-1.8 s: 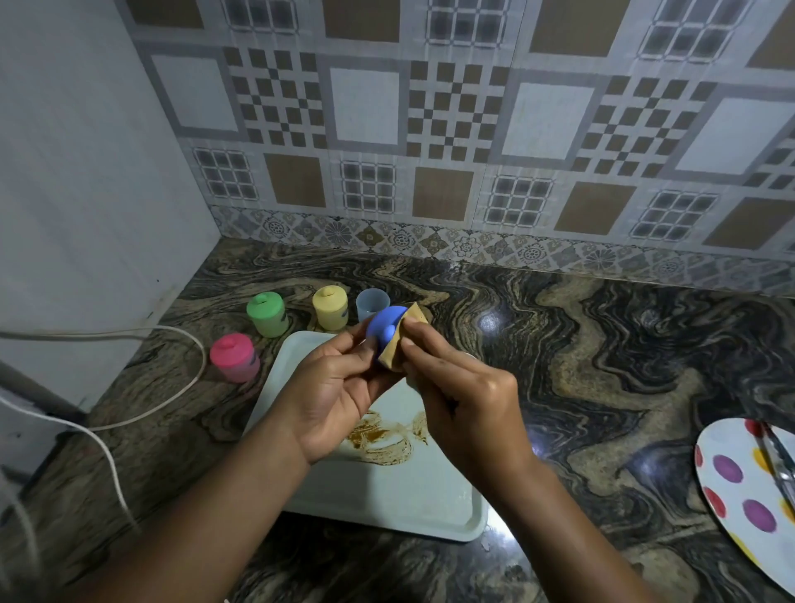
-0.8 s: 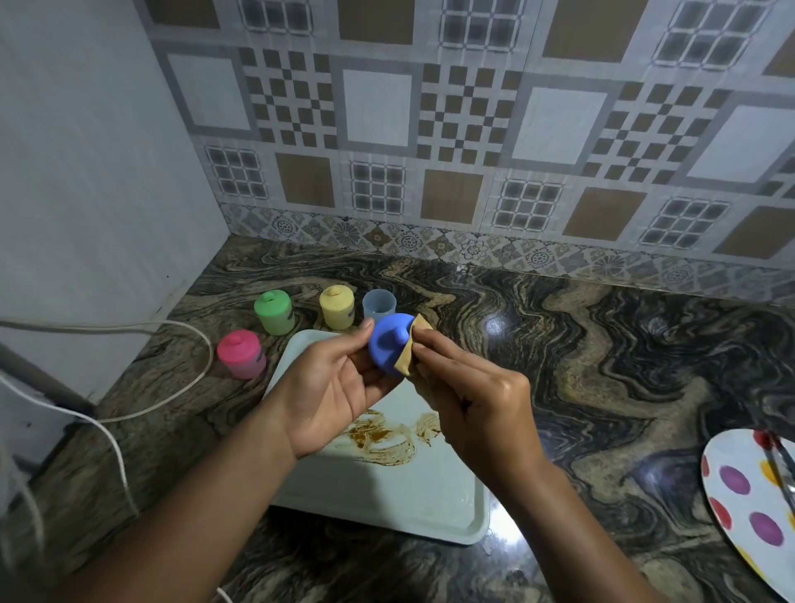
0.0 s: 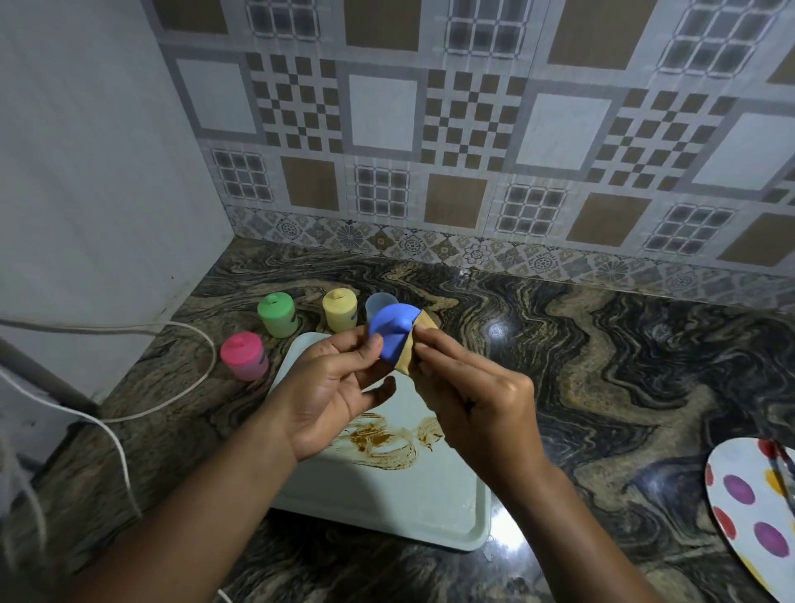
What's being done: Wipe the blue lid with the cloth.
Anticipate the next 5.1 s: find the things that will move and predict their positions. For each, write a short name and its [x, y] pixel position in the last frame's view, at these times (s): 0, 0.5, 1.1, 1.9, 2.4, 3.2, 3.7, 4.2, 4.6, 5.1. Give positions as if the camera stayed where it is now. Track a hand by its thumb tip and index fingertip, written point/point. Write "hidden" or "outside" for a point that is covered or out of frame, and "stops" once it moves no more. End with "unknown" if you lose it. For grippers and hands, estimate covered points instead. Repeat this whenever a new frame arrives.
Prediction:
blue plastic lid: [395, 331] [397, 336] [397, 335] [412, 343] [401, 317] [412, 320] [408, 315] [412, 309] [416, 309] [419, 314]
yellow-brown cloth: [414, 348] [415, 345] [421, 330] [432, 324] [419, 328] [435, 323] [426, 332] [432, 337] [431, 329] [438, 332]
left hand: [385, 342]/[405, 326] [382, 343]/[407, 321] [381, 327]/[404, 325] [392, 330]/[412, 325] [392, 328]/[408, 318] [404, 331]/[419, 317] [401, 324]/[416, 311] [398, 314]/[416, 307] [409, 322]/[426, 310] [411, 318]/[431, 311]
right hand: [431, 366]/[425, 344] [432, 362]/[429, 339] [433, 352]/[429, 324] [448, 342]/[444, 316] [436, 351]/[434, 325] [451, 345]/[447, 319] [447, 355]/[441, 330] [448, 356]/[443, 336] [451, 348]/[446, 325] [453, 351]/[451, 328]

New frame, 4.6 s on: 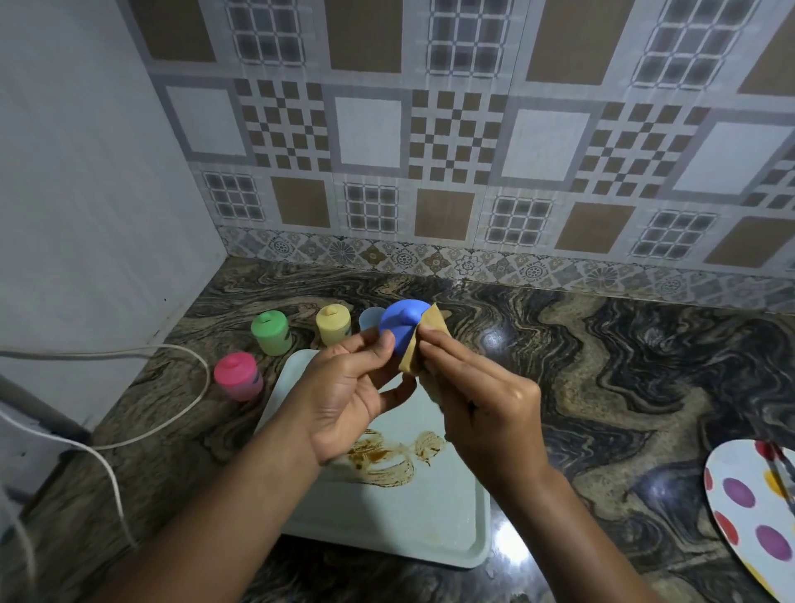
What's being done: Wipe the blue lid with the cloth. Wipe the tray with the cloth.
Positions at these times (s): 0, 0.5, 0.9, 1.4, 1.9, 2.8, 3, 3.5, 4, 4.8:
blue plastic lid: [405, 324] [408, 329] [408, 334] [397, 339] [390, 359] [373, 309] [379, 307] [379, 317] stops
yellow-brown cloth: [421, 344] [428, 347] [424, 349] [422, 360] [425, 398] [415, 298] [412, 295] [418, 300] [419, 299] [423, 331]
left hand: [398, 338]/[416, 325] [401, 334]/[421, 326] [400, 343]/[415, 336] [380, 343]/[393, 338] [372, 353]/[383, 334] [364, 306]/[365, 300] [374, 304]/[372, 300] [379, 318]/[373, 311] [379, 319]/[372, 310] [391, 336]/[391, 339]
right hand: [442, 362]/[435, 340] [444, 365]/[440, 342] [437, 372]/[436, 348] [442, 377]/[436, 354] [423, 364]/[425, 336] [422, 321]/[411, 314] [418, 312]/[410, 311] [418, 313]/[408, 312] [423, 310]/[412, 305] [438, 297]/[424, 299]

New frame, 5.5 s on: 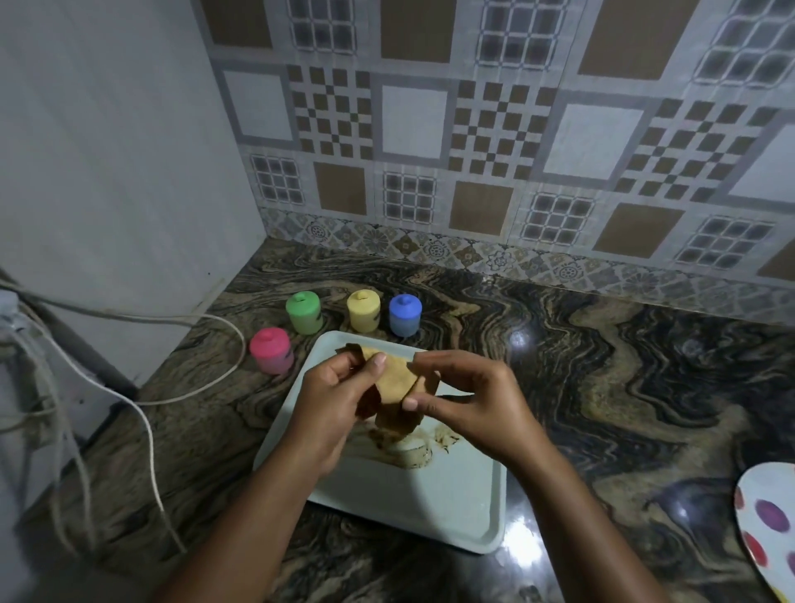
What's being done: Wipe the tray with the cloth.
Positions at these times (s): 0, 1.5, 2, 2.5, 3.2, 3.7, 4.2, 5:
yellow-brown cloth: [396, 389] [376, 380] [376, 388] [373, 383] [409, 367] [400, 405] [371, 370] [398, 364]
left hand: [384, 356]/[392, 359] [375, 368]/[383, 372] [354, 363]/[360, 370] [365, 354]/[376, 350] [363, 349]/[363, 335] [387, 406]/[414, 388] [369, 335]/[384, 319] [370, 355]/[377, 339]
right hand: [411, 402]/[416, 364] [392, 359]/[383, 368] [400, 368]/[396, 379] [387, 370]/[383, 358] [461, 305]/[469, 302] [426, 312]/[426, 307] [413, 345]/[403, 343] [441, 355]/[440, 347]

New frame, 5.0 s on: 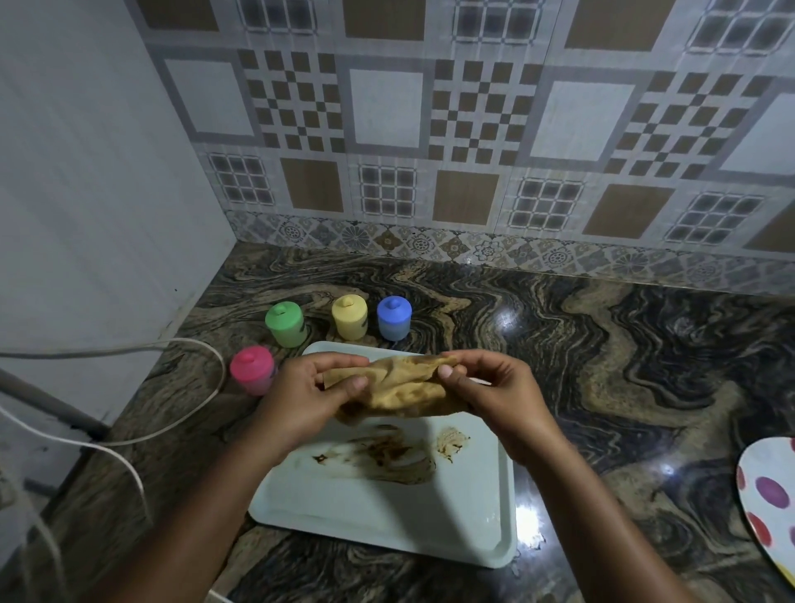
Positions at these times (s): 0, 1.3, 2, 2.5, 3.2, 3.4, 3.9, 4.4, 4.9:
yellow-brown cloth: [396, 385] [436, 389] [452, 404] [337, 453] [358, 458] [445, 425] [371, 470] [336, 395] [446, 400]
left hand: [365, 379]/[371, 361] [384, 427]/[383, 396] [270, 462]/[270, 423] [270, 468]/[276, 422] [267, 466]/[274, 419] [266, 467]/[275, 420] stops
right hand: [442, 372]/[440, 363] [461, 380]/[440, 372] [426, 420]/[441, 385] [304, 488]/[321, 442] [330, 491]/[337, 449] [419, 439]/[428, 405] [346, 505]/[347, 460] [310, 420]/[312, 391] [420, 413]/[425, 380]

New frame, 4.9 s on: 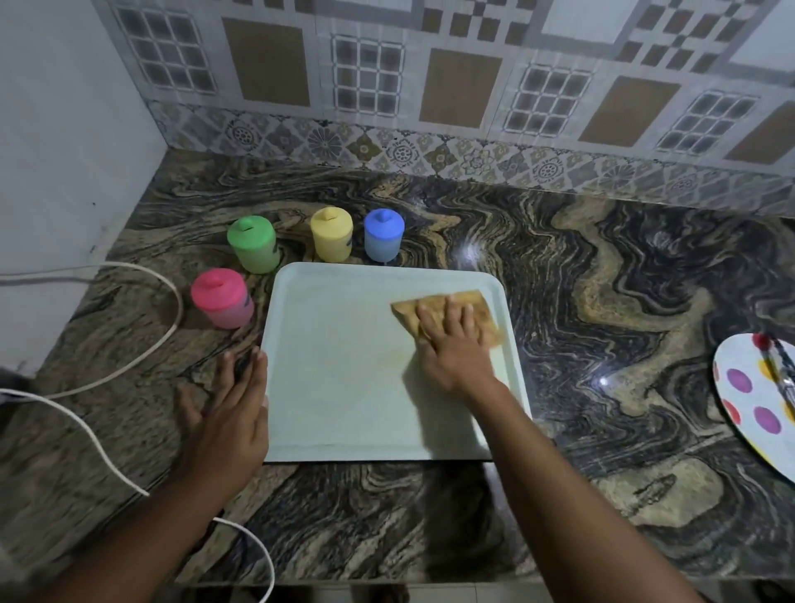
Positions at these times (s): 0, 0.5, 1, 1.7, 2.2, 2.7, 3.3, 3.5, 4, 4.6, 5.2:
yellow-brown cloth: [447, 320] [380, 399] [303, 337] [342, 338] [402, 294] [466, 383] [311, 384] [380, 411] [340, 338] [367, 330] [391, 319]
right hand: [421, 335]/[423, 301] [369, 438]/[352, 391] [279, 371]/[274, 332] [323, 370]/[314, 335] [374, 316]/[375, 282] [451, 413]/[433, 374] [282, 432]/[273, 399] [364, 454]/[342, 415] [321, 369]/[313, 335] [344, 359]/[339, 325] [367, 346]/[362, 314]

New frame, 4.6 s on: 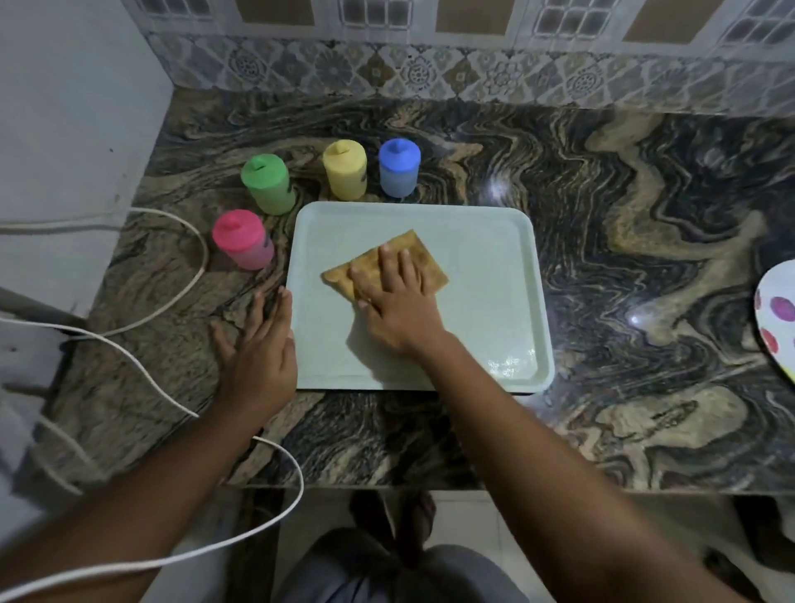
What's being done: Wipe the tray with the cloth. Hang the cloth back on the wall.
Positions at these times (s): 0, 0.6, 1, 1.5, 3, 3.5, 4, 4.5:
yellow-brown cloth: [386, 269] [410, 257] [487, 266] [419, 321] [398, 274] [356, 212] outside hidden
left hand: [285, 340]/[285, 292] [284, 342]/[284, 293] [285, 343]/[285, 295] [284, 340]/[284, 294] [372, 296]/[368, 298] [304, 190]/[305, 175] outside unknown
right hand: [365, 297]/[359, 265] [387, 284]/[381, 253] [466, 286]/[465, 257] [409, 356]/[391, 322] [440, 272]/[432, 268] [417, 164]/[368, 153] outside unknown

